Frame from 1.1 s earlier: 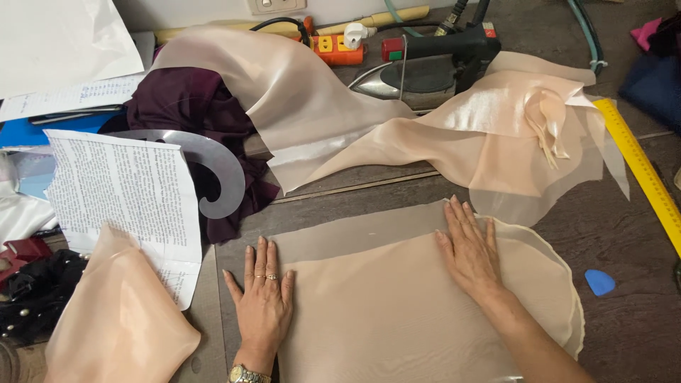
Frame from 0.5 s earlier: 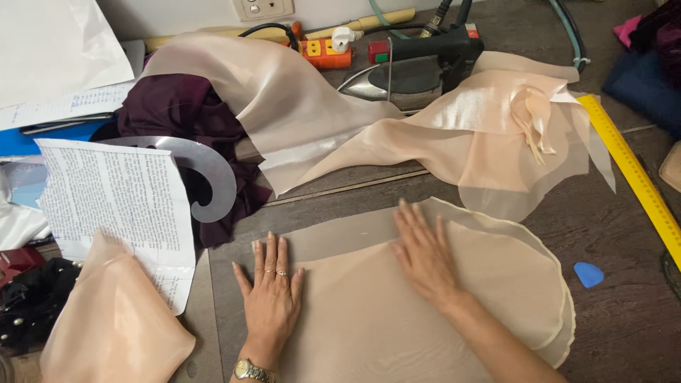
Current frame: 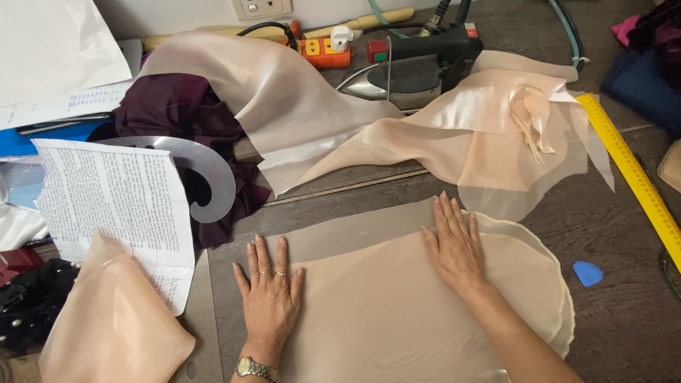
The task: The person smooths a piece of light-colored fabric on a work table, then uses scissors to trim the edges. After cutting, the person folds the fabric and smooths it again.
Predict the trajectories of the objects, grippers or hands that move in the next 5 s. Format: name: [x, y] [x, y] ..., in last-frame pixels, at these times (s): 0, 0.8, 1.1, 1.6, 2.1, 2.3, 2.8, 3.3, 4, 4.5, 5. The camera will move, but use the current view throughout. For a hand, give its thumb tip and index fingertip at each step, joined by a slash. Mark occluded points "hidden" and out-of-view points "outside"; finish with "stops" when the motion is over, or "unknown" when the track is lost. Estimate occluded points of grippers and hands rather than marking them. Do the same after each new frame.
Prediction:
left hand: [301, 272]/[281, 239] [284, 272]/[261, 243] [283, 271]/[262, 244] [277, 271]/[261, 244] [273, 273]/[261, 246] [272, 273]/[261, 246] [269, 272]/[260, 246] [263, 270]/[260, 245] [258, 264]/[258, 246] [244, 279]/[239, 255] [233, 287]/[212, 260]
right hand: [425, 231]/[436, 199] [433, 226]/[442, 198] [429, 226]/[443, 199] [438, 226]/[446, 201] [460, 216]/[465, 195] [435, 233]/[434, 204] [442, 224]/[440, 199] [455, 206]/[445, 195] [509, 191]/[498, 187] [672, 267]/outside [667, 284]/outside

